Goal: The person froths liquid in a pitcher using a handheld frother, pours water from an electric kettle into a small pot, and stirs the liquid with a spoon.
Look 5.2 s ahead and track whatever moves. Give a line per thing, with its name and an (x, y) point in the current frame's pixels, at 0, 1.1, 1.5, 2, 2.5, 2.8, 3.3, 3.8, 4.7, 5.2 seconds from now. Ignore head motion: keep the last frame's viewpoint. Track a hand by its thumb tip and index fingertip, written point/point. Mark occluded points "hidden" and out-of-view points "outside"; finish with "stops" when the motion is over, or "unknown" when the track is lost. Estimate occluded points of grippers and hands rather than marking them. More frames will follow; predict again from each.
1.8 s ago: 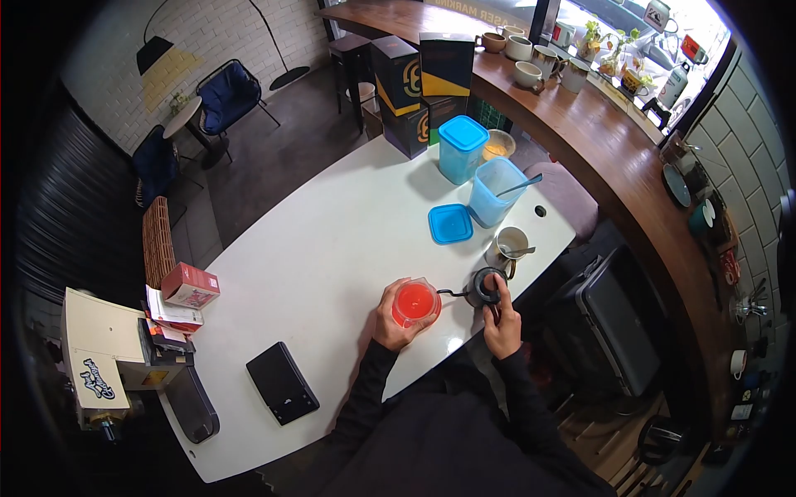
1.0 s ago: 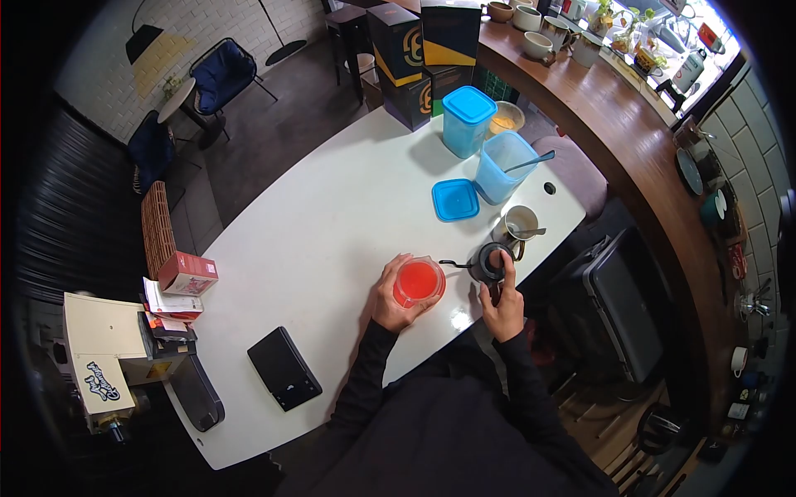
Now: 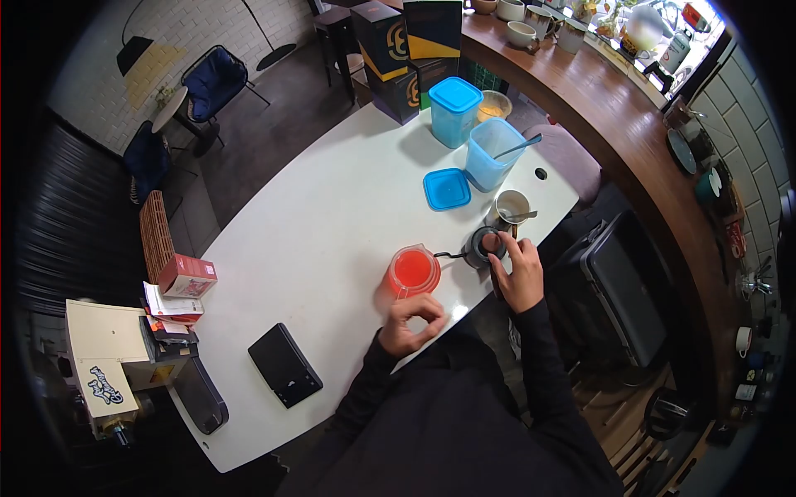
small black gooseneck pot: (484, 248) (485, 244) (482, 244) (484, 254) (433, 247) (349, 235) (353, 219) (536, 222) (664, 400) (636, 394)
black pot lid with wooden knob: (489, 242) (550, 255) (528, 242) stops
left hand: (443, 319)/(442, 316) (491, 271)/(501, 274) (485, 264)/(491, 273) (482, 282)/(489, 286) (421, 288)/(438, 290) (347, 277)/(367, 273) (350, 262)/(371, 258) (514, 276)/(520, 263) (653, 395)/(643, 405) (623, 391)/(616, 404)
right hand: (493, 257)/(502, 233) (545, 261)/(556, 249) (526, 247)/(536, 233) (523, 249)/(534, 234) (433, 299)/(446, 246) (418, 295)/(425, 242) (421, 299)/(442, 237) (544, 323)/(543, 325) (664, 429)/(666, 434) (659, 423)/(657, 425)

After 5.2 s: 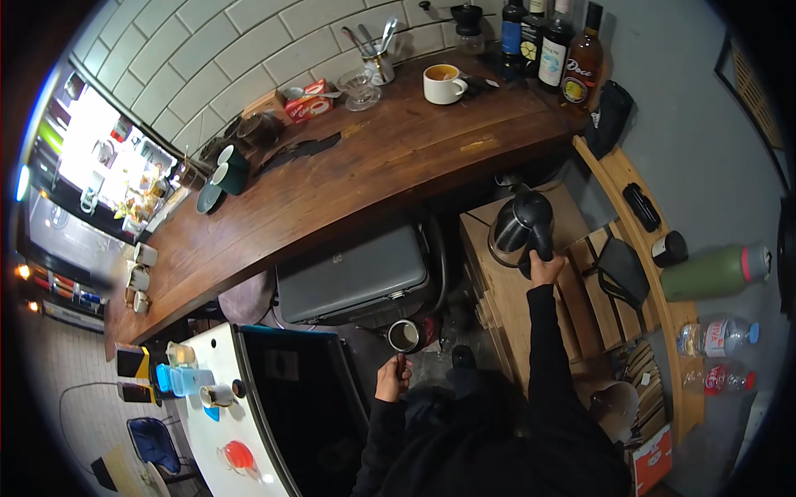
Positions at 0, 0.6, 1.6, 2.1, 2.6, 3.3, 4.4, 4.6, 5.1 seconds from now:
small black gooseneck pot: (404, 337) (373, 316) (325, 348) (329, 345) stops
steel and black electric kettle: (520, 227) (507, 241) (360, 352) (355, 348) (356, 345) (354, 347) stops
left hand: (391, 354)/(409, 362) (357, 335)/(377, 342) (323, 365)/(334, 367) (323, 363)/(335, 364) (323, 361)/(337, 361) (325, 362)/(340, 360) (323, 361)/(343, 367) stops
right hand: (532, 251)/(534, 253) (546, 273)/(550, 274) (386, 344)/(389, 337) (369, 340)/(374, 328) (365, 337)/(372, 324) (362, 340)/(368, 326) stops

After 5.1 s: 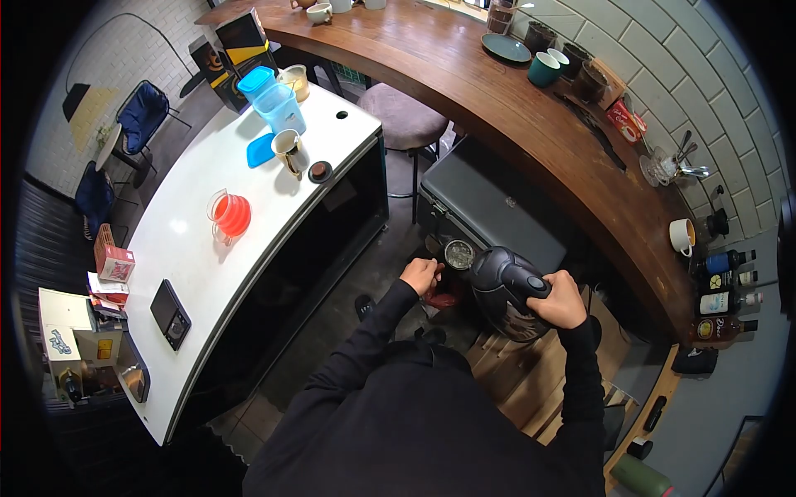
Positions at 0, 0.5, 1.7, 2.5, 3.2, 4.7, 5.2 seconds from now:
small black gooseneck pot: (456, 255) (454, 255) (369, 230) (273, 194) (276, 187) stops
steel and black electric kettle: (510, 292) (505, 292) (453, 265) (456, 236) (492, 258) (608, 341) (602, 340)
left hand: (435, 257)/(436, 278) (432, 257)/(433, 279) (349, 242)/(361, 265) (259, 206)/(271, 221) (261, 202)/(277, 208) (504, 297)/(508, 298) (499, 288)/(503, 289)
right hand: (532, 302)/(539, 297) (526, 304)/(531, 296) (493, 295)/(496, 292) (484, 275)/(487, 276) (508, 302)/(523, 297) (606, 360)/(603, 363) (595, 361)/(593, 364)

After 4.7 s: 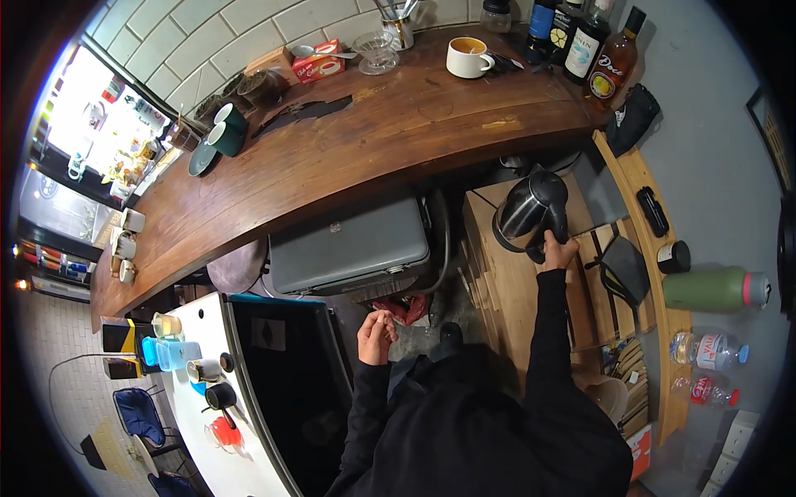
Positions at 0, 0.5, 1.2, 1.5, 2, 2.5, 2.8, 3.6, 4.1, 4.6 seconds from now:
small black gooseneck pot: (220, 396) (220, 396) (220, 396) (220, 396) (220, 396) (220, 396) (220, 396) (218, 398) (220, 394) (202, 401)
black pot lid with wooden knob: (226, 363) (226, 363) (226, 363) (226, 363) (227, 361) (205, 402) (209, 400) (208, 401) (210, 397) (193, 409)
steel and black electric kettle: (531, 212) (528, 215) (523, 230) stops
left hand: (379, 317)/(386, 311) (367, 317)/(374, 311) (270, 381)/(276, 373) (255, 421)/(259, 413) (251, 446)/(255, 438) (215, 455)/(216, 448) (215, 457)/(215, 451) (223, 445)/(210, 442) (225, 431)/(207, 428) (223, 432)/(207, 431)
right hand: (548, 228)/(549, 234) (543, 237)/(545, 242) (419, 263)/(420, 258) (244, 363)/(239, 356) (229, 363)/(224, 353) (211, 407)/(203, 397) (213, 404)/(205, 395) (227, 423)/(206, 394) (227, 409)/(203, 391) (213, 415)/(185, 406)

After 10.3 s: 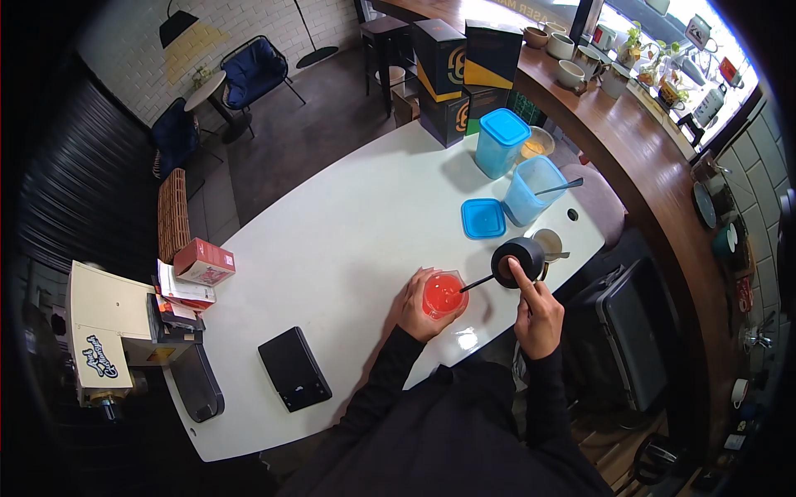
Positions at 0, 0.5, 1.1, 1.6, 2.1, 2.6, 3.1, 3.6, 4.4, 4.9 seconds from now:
small black gooseneck pot: (519, 262) (517, 260) (519, 259) (520, 259) (522, 258) (520, 257) (516, 256) (514, 256) (514, 267) (511, 287)
black pot lid with wooden knob: (510, 265) (509, 264) (509, 263) (510, 263) (512, 263) (510, 261) (507, 261) (504, 260) (510, 265) (522, 278)
right hand: (526, 302)/(513, 259) (525, 300)/(512, 258) (528, 300)/(514, 256) (529, 299)/(515, 257) (531, 299)/(517, 257) (528, 297)/(515, 256) (524, 296)/(512, 255) (523, 296)/(510, 253) (525, 300)/(519, 254) (519, 315)/(541, 268)

